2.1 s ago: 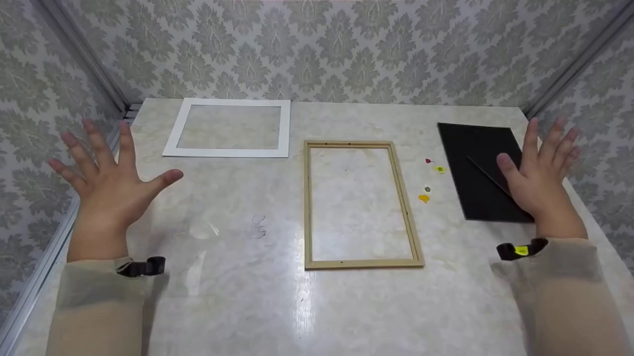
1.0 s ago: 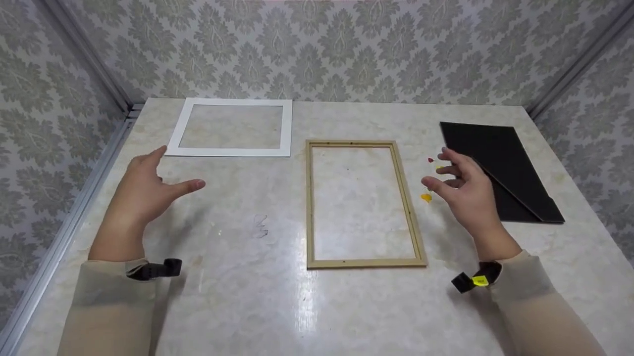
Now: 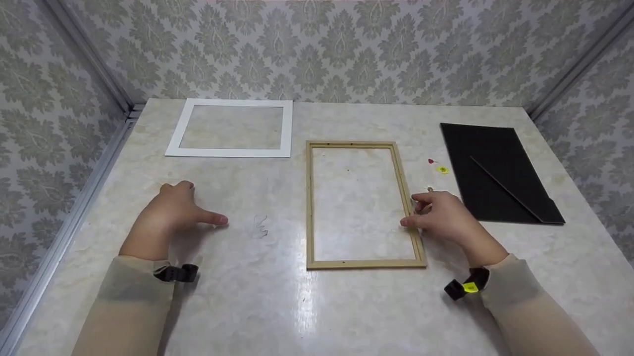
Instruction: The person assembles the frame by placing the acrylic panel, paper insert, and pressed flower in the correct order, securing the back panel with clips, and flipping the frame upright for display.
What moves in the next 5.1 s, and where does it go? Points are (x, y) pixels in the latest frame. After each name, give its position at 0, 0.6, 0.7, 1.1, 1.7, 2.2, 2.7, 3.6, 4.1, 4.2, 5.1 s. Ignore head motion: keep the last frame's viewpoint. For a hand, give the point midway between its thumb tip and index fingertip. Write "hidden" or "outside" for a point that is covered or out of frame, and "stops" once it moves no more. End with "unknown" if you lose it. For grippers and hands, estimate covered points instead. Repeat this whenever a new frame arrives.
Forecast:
clear acrylic panel: (230, 233) (230, 233) (230, 233) (230, 232) (240, 208) (243, 189) (242, 179) (285, 178) (316, 177) (321, 180) (345, 197)
wooden picture frame: (360, 202) (360, 202) (360, 202) (360, 202) (360, 202) (360, 202) (353, 203) (346, 201) stops
left hand: (205, 205) (208, 212) (207, 209) (202, 210) (192, 178) (187, 150) (186, 140) (232, 132) (263, 128) (266, 132) (294, 160)

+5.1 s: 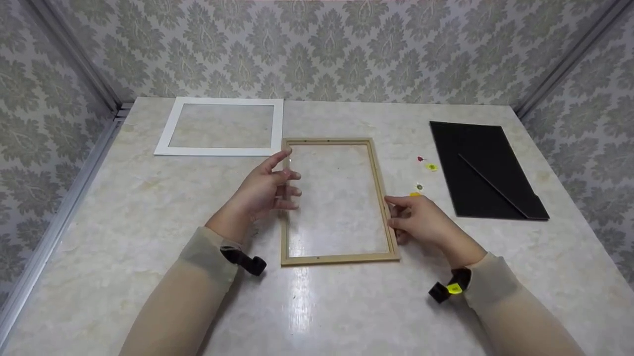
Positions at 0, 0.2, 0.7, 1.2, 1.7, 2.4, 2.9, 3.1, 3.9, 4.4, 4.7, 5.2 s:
left hand: (285, 158) (285, 160) (287, 167) (286, 173) (283, 180) (282, 179) (269, 165) (244, 152) (158, 144) (162, 152) (162, 150) (154, 133)

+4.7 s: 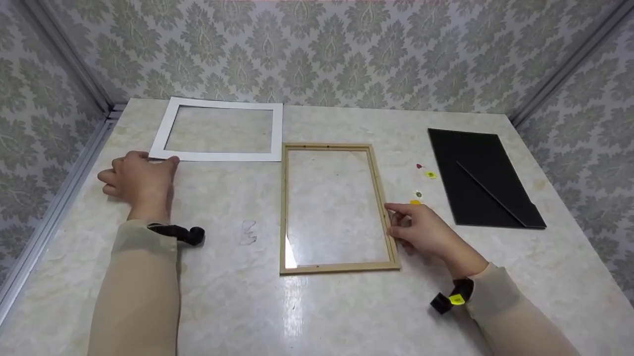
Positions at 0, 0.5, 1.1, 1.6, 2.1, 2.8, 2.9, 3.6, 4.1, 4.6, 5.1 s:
white paper mat insert: (221, 129) (214, 121) (208, 116) (244, 140) (290, 179) (304, 204) (308, 204) (325, 205) (333, 201) stops
left hand: (157, 154) (149, 136) (130, 138) (164, 135) (215, 141) (242, 147) (246, 150) (271, 168) (281, 176) (282, 182) (284, 187)

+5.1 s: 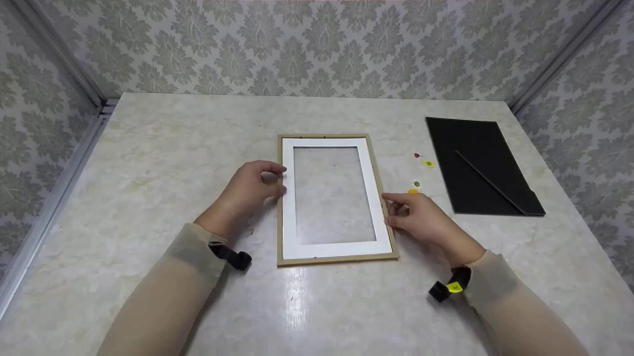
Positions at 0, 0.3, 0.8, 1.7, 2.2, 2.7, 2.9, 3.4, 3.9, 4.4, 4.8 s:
right hand: (377, 206) (378, 206) (413, 176) (412, 192) (410, 195) (403, 192) (402, 193) (407, 191) stops

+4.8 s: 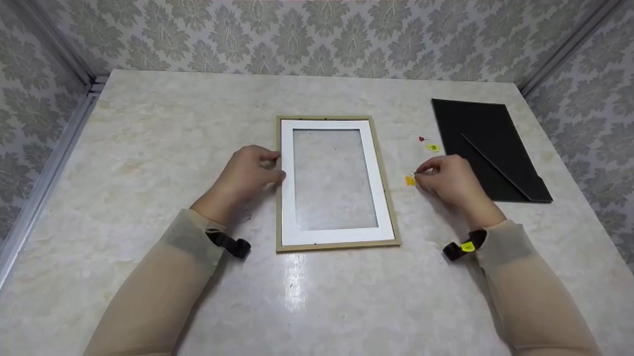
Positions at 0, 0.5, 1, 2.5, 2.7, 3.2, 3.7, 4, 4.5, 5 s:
white pressed daisy: (416, 174) (415, 174) (416, 168) (352, 188) stops
right hand: (409, 174) (411, 174) (410, 167) (376, 161) (394, 156) (420, 145) (408, 176) stops

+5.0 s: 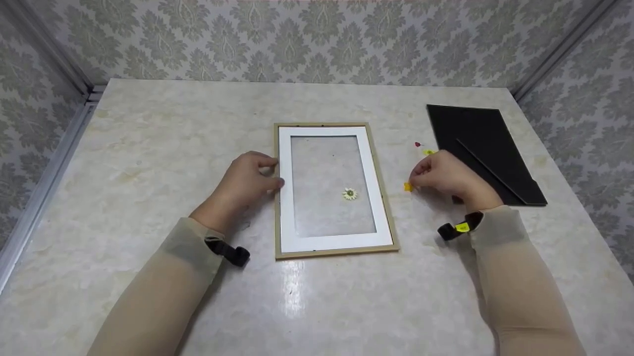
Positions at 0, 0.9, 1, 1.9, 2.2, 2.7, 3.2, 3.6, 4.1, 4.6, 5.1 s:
orange pressed flower: (408, 187) (407, 185) (407, 185) (400, 180) (377, 169) (340, 160) stops
right hand: (404, 182) (404, 186) (404, 185) (397, 179) (375, 168) (337, 158) (339, 157) (376, 146) (415, 132) (426, 146) (423, 152)

